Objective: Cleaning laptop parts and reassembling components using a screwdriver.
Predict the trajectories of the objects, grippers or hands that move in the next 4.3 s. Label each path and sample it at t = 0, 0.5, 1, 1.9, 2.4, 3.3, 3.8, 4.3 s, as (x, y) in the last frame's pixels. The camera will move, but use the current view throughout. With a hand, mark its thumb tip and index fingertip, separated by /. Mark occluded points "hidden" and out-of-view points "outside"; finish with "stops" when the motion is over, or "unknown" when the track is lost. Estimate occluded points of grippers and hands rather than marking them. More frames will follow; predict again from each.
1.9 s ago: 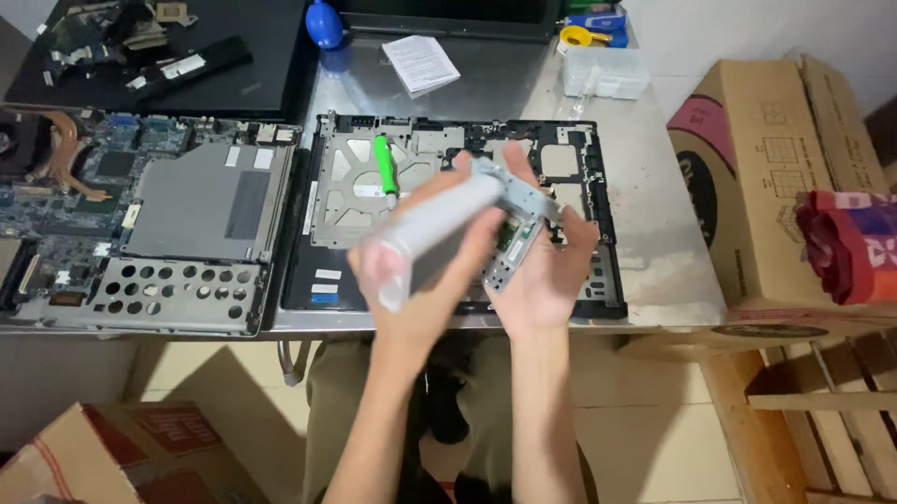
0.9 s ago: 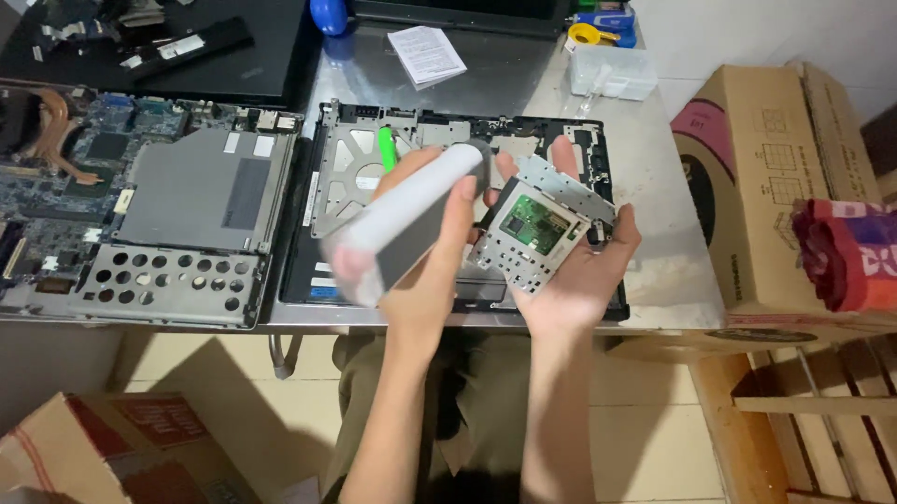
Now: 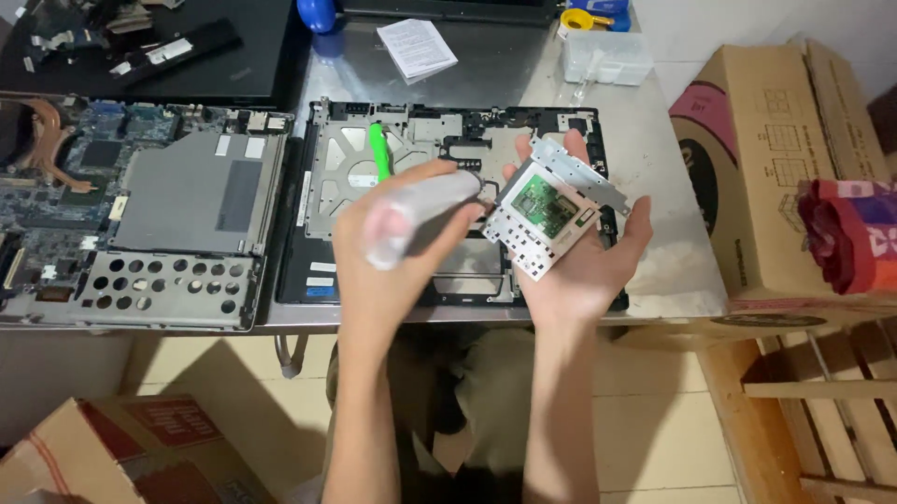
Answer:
white and gray cleaning brush: (421, 213) (414, 227) (451, 248) (387, 211) (351, 205) (359, 208) (383, 209) (376, 204)
laptop touchpad module: (549, 207) (558, 205) (562, 202) (540, 187) (536, 191) (511, 200) (492, 211) (497, 186)
left hand: (487, 219)/(466, 181) (478, 222)/(459, 177) (504, 273)/(502, 221) (462, 204)/(436, 162) (419, 172)/(385, 143) (398, 181)/(378, 150) (447, 202)/(425, 161) (440, 184)/(404, 161)
right hand: (653, 201)/(571, 135) (665, 199)/(574, 134) (657, 206)/(554, 155) (555, 193)/(560, 176) (544, 190)/(565, 197) (510, 203)/(531, 202) (527, 194)/(513, 212) (545, 189)/(523, 194)

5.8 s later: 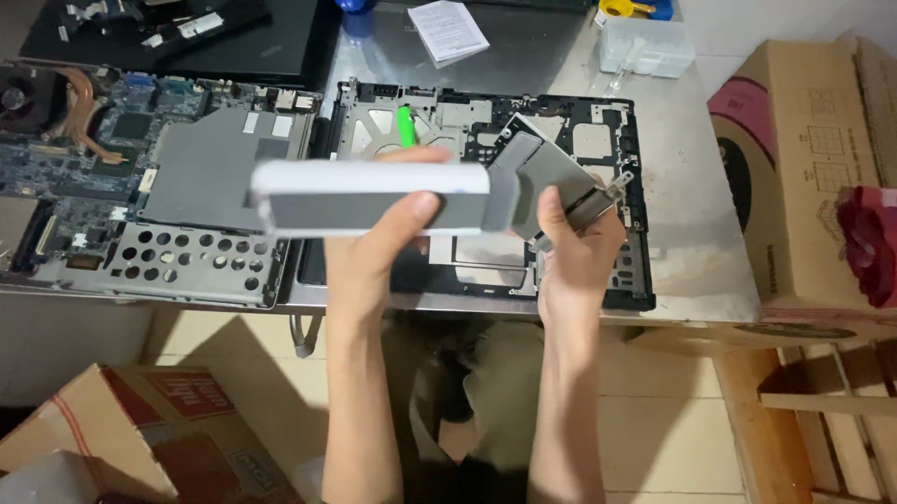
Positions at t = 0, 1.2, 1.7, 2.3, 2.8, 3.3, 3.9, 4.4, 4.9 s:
white and gray cleaning brush: (381, 199) (347, 177) (375, 183) (387, 178) (394, 191) (394, 189) (422, 190) (393, 188) (376, 189)
laptop touchpad module: (549, 182) (523, 218) (524, 223) (540, 207) (553, 187) (564, 181) (566, 173) (565, 178) (572, 168)
left hand: (428, 196)/(421, 155) (348, 196)/(364, 165) (441, 173)/(388, 145) (421, 186)/(402, 133) (437, 177)/(397, 133) (439, 185)/(398, 135) (489, 203)/(459, 159) (458, 182)/(412, 152) (436, 182)/(392, 157)
right hand: (551, 186)/(550, 180) (541, 204)/(547, 179) (535, 213)/(544, 196) (553, 196)/(567, 184) (569, 189)/(591, 191) (574, 189)/(594, 203) (582, 187)/(593, 209) (617, 181)/(606, 203) (581, 183)/(587, 185)

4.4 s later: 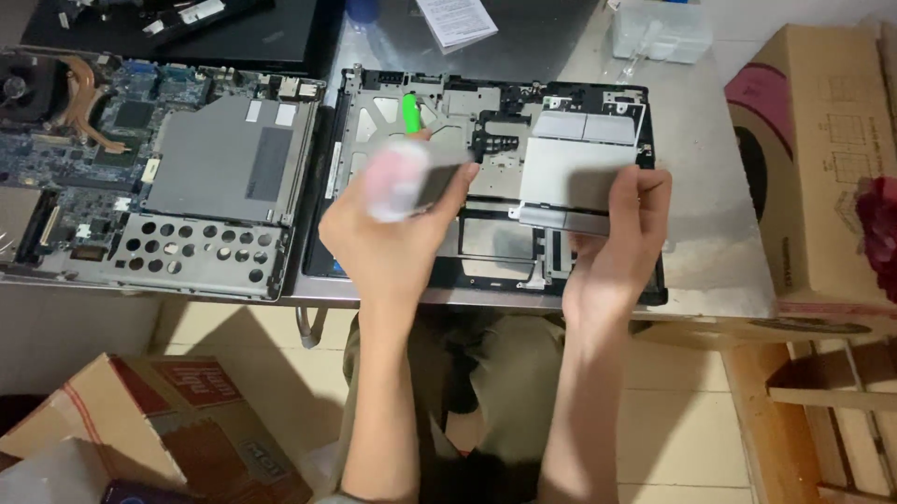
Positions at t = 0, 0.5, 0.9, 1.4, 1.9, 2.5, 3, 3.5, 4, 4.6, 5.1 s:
white and gray cleaning brush: (401, 178) (383, 179) (378, 181) (353, 175) (400, 189) (396, 173) (376, 165) (374, 174) (450, 180) (399, 175) (407, 183)
laptop touchpad module: (580, 168) (588, 158) (561, 187) (552, 173) (560, 156) (556, 170) (567, 168) (574, 169) (578, 162) (572, 176) (582, 166)
left hand: (468, 172)/(421, 141) (447, 172)/(400, 146) (438, 167)/(385, 128) (390, 170)/(349, 139) (409, 199)/(406, 135) (449, 181)/(421, 149) (422, 169)/(386, 129) (382, 187)/(392, 130) (459, 193)/(460, 154) (446, 166)/(400, 167) (434, 187)/(398, 165)
right hand: (635, 172)/(622, 195) (597, 174)/(603, 176) (537, 215)/(556, 183) (598, 185)/(578, 171) (559, 190)/(557, 174) (572, 181)/(583, 183) (587, 180)/(599, 166) (573, 187)/(597, 174) (593, 178)/(590, 162) (600, 184)/(601, 184) (592, 184)/(609, 173)

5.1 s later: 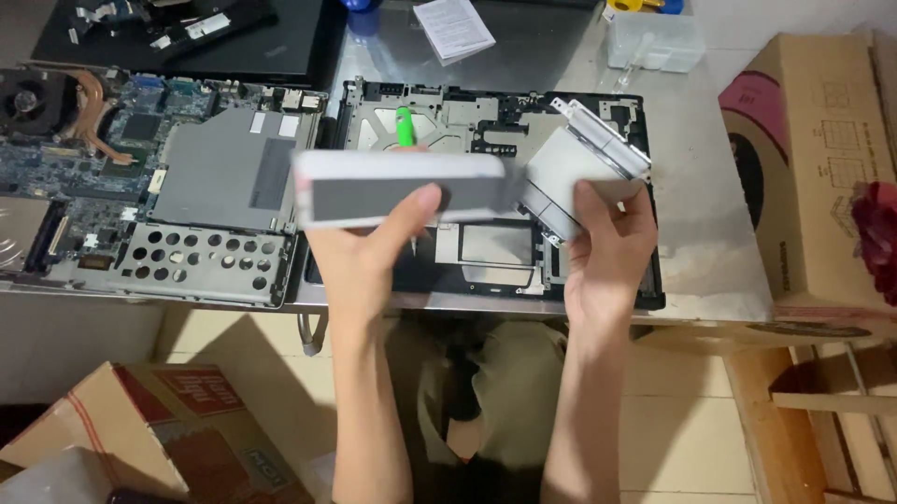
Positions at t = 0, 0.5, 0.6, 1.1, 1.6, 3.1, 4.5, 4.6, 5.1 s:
white and gray cleaning brush: (406, 188) (406, 198) (454, 218) (486, 215) (417, 190) (377, 175) (388, 189) (424, 197) (395, 178)
laptop touchpad module: (577, 171) (583, 172) (586, 174) (567, 194) (571, 187) (525, 198) (569, 212) (575, 199) (515, 210)
left hand: (433, 191)/(398, 170) (432, 203)/(418, 156) (446, 224)/(459, 176) (524, 254)/(515, 197) (452, 196)/(422, 164) (407, 184)/(362, 165) (398, 191)/(370, 165) (420, 221)/(411, 182) (447, 201)/(417, 182)
right hand: (588, 188)/(604, 177) (598, 192)/(597, 163) (606, 195)/(582, 190) (641, 172)/(555, 136) (598, 180)/(594, 159) (525, 209)/(536, 194) (559, 200)/(567, 187) (550, 196)/(559, 187) (526, 207)/(535, 194)

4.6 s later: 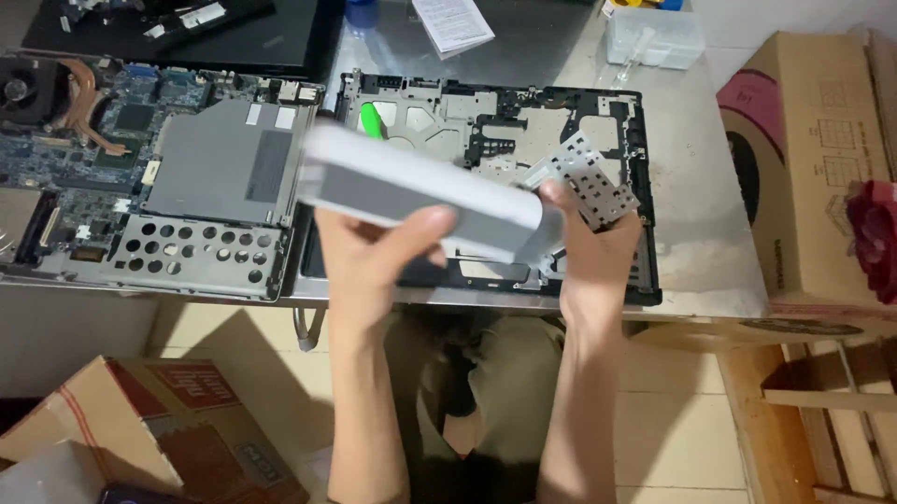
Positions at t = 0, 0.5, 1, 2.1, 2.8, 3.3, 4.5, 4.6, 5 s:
white and gray cleaning brush: (428, 193) (397, 173) (380, 174) (361, 170) (391, 179) (345, 174) (361, 174) (355, 174) (368, 195)
laptop touchpad module: (577, 196) (517, 207) (534, 206) (506, 208) (516, 210) (514, 220) (509, 194) (512, 187) (514, 177)
left hand: (423, 217)/(414, 178) (450, 198)/(419, 178) (427, 173)/(392, 148) (403, 170)/(366, 159) (440, 201)/(416, 183) (397, 170)/(368, 156) (412, 169)/(377, 148) (372, 173)/(337, 149) (418, 177)/(362, 158)
right hand: (552, 193)/(561, 184) (528, 204)/(537, 191) (553, 190)/(546, 186) (518, 222)/(530, 202) (525, 208)/(521, 197) (526, 211)/(521, 212) (555, 185)/(523, 178) (558, 183)/(527, 173) (561, 181)/(535, 173)

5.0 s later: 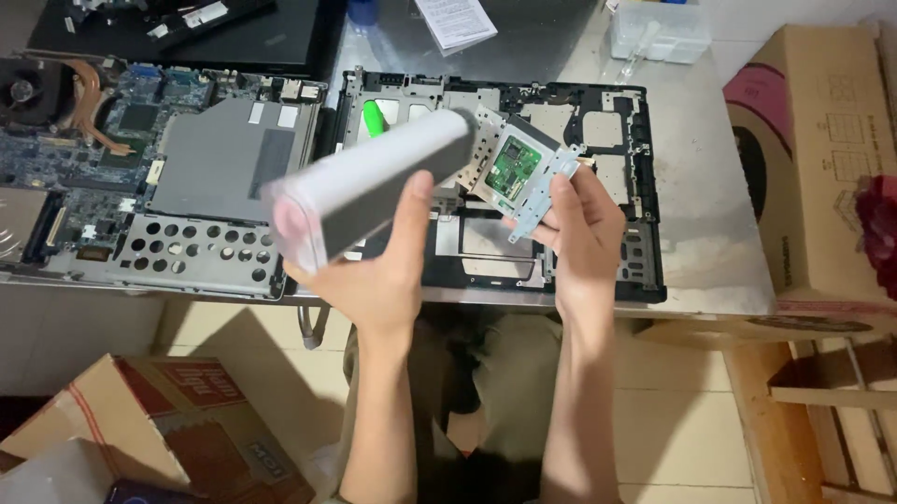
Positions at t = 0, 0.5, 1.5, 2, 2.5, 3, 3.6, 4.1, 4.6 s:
white and gray cleaning brush: (367, 189) (351, 227) (476, 194) (500, 213) (419, 216) (431, 240) (488, 199) (467, 192) (459, 190)
laptop touchpad module: (516, 171) (515, 161) (552, 171) (570, 179) (583, 191) (579, 200) (558, 203) (556, 205) (551, 206)
left hand: (418, 170)/(361, 151) (398, 211)/(343, 173) (508, 199)/(483, 171) (535, 218)/(496, 182) (475, 227)/(437, 195) (495, 244)/(474, 188) (536, 225)/(502, 177) (521, 216)/(489, 181) (514, 213)/(494, 184)
right hand: (563, 174)/(537, 167) (565, 176)/(542, 160) (622, 178)/(556, 148) (656, 178)/(552, 132) (683, 176)/(590, 109) (681, 177)/(557, 116) (646, 174)/(540, 126) (647, 170)/(532, 129) (646, 175)/(529, 134)

